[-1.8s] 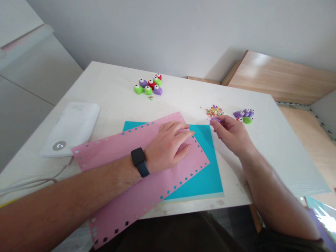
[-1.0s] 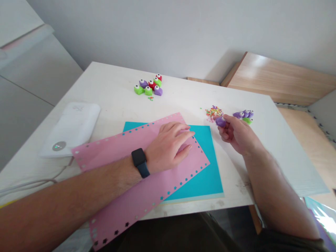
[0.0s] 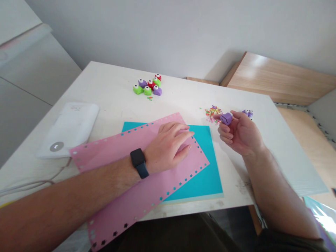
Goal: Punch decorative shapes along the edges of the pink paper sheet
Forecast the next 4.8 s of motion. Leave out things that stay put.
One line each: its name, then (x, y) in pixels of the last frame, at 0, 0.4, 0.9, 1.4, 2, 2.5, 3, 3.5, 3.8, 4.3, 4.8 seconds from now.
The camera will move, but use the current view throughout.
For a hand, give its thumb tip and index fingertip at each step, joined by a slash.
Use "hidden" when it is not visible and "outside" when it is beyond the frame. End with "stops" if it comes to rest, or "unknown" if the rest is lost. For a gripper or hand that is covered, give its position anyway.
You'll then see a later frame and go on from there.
purple craft punch: (226, 119) (228, 119) (232, 119) (232, 121) (231, 122) (229, 123) (228, 123) (228, 123) (227, 123) (221, 127) (209, 133)
right hand: (229, 113)/(219, 117) (231, 112)/(219, 117) (236, 112)/(222, 118) (236, 114)/(224, 120) (234, 115)/(223, 122) (232, 116)/(223, 125) (231, 117)/(223, 125) (230, 117)/(221, 125) (229, 116)/(221, 125) (223, 119)/(213, 128) (209, 131)/(206, 136)

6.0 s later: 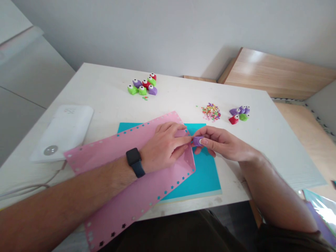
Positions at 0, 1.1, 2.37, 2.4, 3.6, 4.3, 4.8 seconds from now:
pink paper sheet: (134, 182) (133, 181) (133, 182) (133, 182) (141, 174) (140, 174) (139, 176)
purple craft punch: (198, 141) (208, 124) (203, 139) stops
left hand: (185, 146)/(192, 142) (187, 146)/(191, 142) (186, 146)/(192, 136) (186, 145)/(192, 136) (146, 128)/(143, 124) (151, 127)/(148, 126) (151, 128)/(149, 129)
right hand: (201, 141)/(194, 140) (208, 122)/(208, 122) (202, 138)/(202, 143) (202, 138)/(202, 143) (200, 143)/(201, 146) stops

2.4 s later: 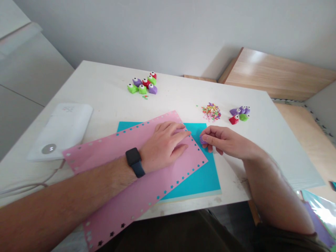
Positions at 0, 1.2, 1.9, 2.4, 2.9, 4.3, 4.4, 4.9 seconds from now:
pink paper sheet: (133, 182) (140, 174) (140, 174) (138, 176) (139, 168) (139, 166) stops
left hand: (186, 145)/(192, 135) (146, 127)/(143, 123) (151, 127)/(148, 125) (151, 127)/(148, 128) (143, 119)/(143, 116) stops
right hand: (202, 137)/(202, 143) (200, 143)/(201, 146) (199, 141)/(200, 144) (199, 141)/(199, 144) (203, 141)/(201, 139) (203, 147)/(199, 144) stops

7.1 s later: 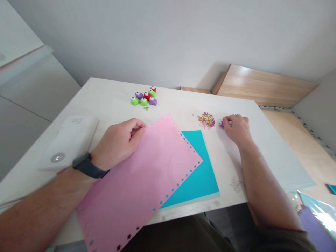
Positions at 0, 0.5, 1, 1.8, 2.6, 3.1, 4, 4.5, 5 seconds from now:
pink paper sheet: (135, 178) (135, 178) (135, 178) (135, 178) (133, 179) (134, 180) (135, 182) (136, 185) (136, 186)
purple craft punch: (223, 125) (226, 123) (224, 123) (225, 121) (234, 117) (241, 114) (238, 112) (232, 112) (232, 112)
bunch of purple, red and green craft punches: (235, 117) (235, 117) (235, 117) (232, 121) (241, 119) (247, 116) (244, 113) (239, 114) (239, 114)
left hand: (145, 130)/(145, 129) (144, 130)/(145, 130) (145, 130)/(145, 130) (145, 130)/(146, 131) (146, 130)/(147, 131) (146, 130)/(147, 132) (146, 132)/(148, 134) (146, 132)/(148, 136) (146, 133)/(148, 137)
right hand: (224, 119)/(223, 121) (222, 122)/(222, 121) (226, 120)/(223, 118) (223, 123)/(226, 119) (227, 116)/(235, 113) (234, 112)/(242, 113) (231, 110)/(243, 108) (191, 99)/(198, 90) (152, 104)/(156, 101)

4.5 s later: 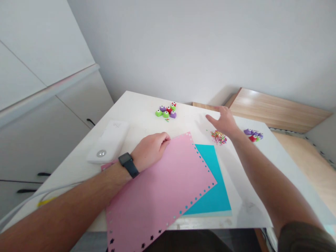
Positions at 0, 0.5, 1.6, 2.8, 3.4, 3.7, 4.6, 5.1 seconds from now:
pink paper sheet: (156, 188) (156, 189) (155, 184) (162, 177) stops
purple craft punch: (173, 115) (174, 114) (212, 152) (214, 158) stops
left hand: (169, 141)/(170, 144) (169, 142)/(169, 146) (168, 141)/(168, 141) (166, 136)/(165, 135) stops
right hand: (207, 116)/(213, 109) (173, 117)/(175, 114) (214, 152)/(213, 150) (214, 160)/(210, 159) (213, 164)/(209, 161) stops

